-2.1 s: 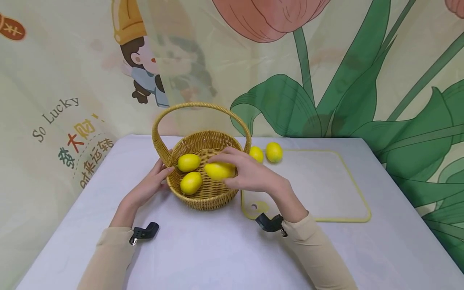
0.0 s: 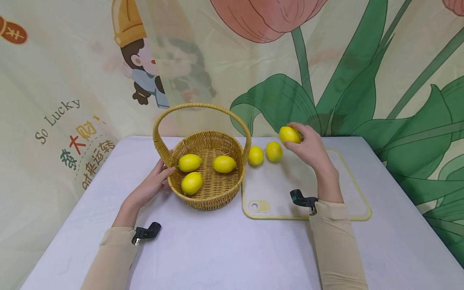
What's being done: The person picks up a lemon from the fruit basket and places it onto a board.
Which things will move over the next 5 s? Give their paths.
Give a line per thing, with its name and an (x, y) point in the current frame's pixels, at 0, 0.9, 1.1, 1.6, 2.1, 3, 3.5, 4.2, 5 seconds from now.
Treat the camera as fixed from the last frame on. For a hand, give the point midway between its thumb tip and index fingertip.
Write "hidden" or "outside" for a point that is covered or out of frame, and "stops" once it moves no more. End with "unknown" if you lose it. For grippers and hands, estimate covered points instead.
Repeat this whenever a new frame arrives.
yellow lemon: (289, 135) (291, 150) (289, 151) (286, 155) (288, 155) stops
right hand: (287, 134) (290, 147) (287, 148) (284, 152) (286, 151) (289, 146) (277, 150) (254, 160) (238, 166)

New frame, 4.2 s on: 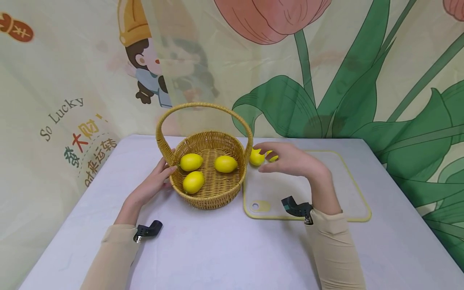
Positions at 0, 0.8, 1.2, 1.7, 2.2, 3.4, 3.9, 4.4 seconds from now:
yellow lemon: (226, 164) (226, 164) (226, 164) (226, 164) (220, 166) (217, 176) stops
right hand: (256, 160) (240, 166) (226, 161) (216, 167) (213, 170) (214, 175) (211, 180) (209, 179)

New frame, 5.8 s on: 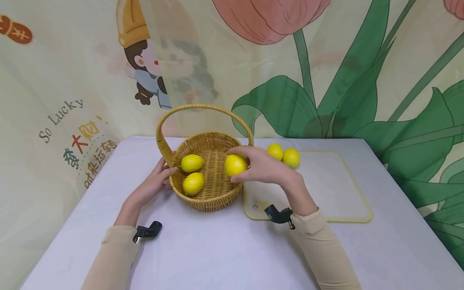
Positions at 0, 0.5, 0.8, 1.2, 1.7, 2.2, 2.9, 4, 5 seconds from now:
yellow lemon: (236, 165) (242, 169) (254, 167) (260, 166) (260, 172) (257, 177) stops
right hand: (227, 168) (234, 172) (245, 171) (252, 169) (253, 175) (251, 180) (250, 178) (254, 174) (250, 173)

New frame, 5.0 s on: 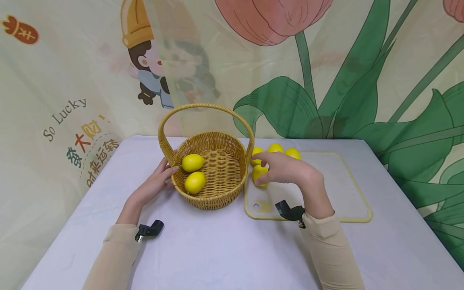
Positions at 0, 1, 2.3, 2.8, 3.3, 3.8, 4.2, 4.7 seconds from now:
yellow lemon: (194, 183) (194, 183) (194, 183) (194, 183) (197, 186) (201, 190) (201, 191) (205, 189)
right hand: (252, 172) (229, 172) (204, 183) (197, 186) (197, 188) (197, 191) stops

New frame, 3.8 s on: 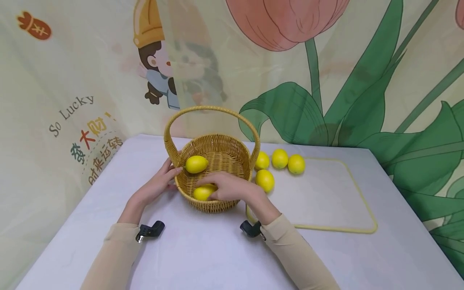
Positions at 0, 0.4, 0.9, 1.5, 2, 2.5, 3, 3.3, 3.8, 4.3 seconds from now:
yellow lemon: (204, 193) (204, 193) (208, 191) (208, 189) (209, 186) (215, 181) (225, 176) (230, 175) (241, 172) (255, 170)
right hand: (201, 193) (200, 193) (203, 193) (202, 190) (203, 187) (208, 182) (218, 176) (223, 174) (233, 174) (249, 170)

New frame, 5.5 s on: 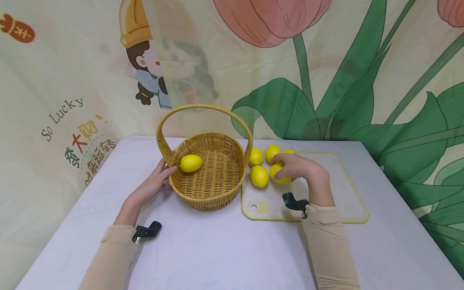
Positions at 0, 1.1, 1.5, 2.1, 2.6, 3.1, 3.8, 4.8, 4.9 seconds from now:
right hand: (273, 172) (273, 173) (273, 172) (273, 169) (275, 167) (275, 160) (256, 160) (219, 168) (217, 169)

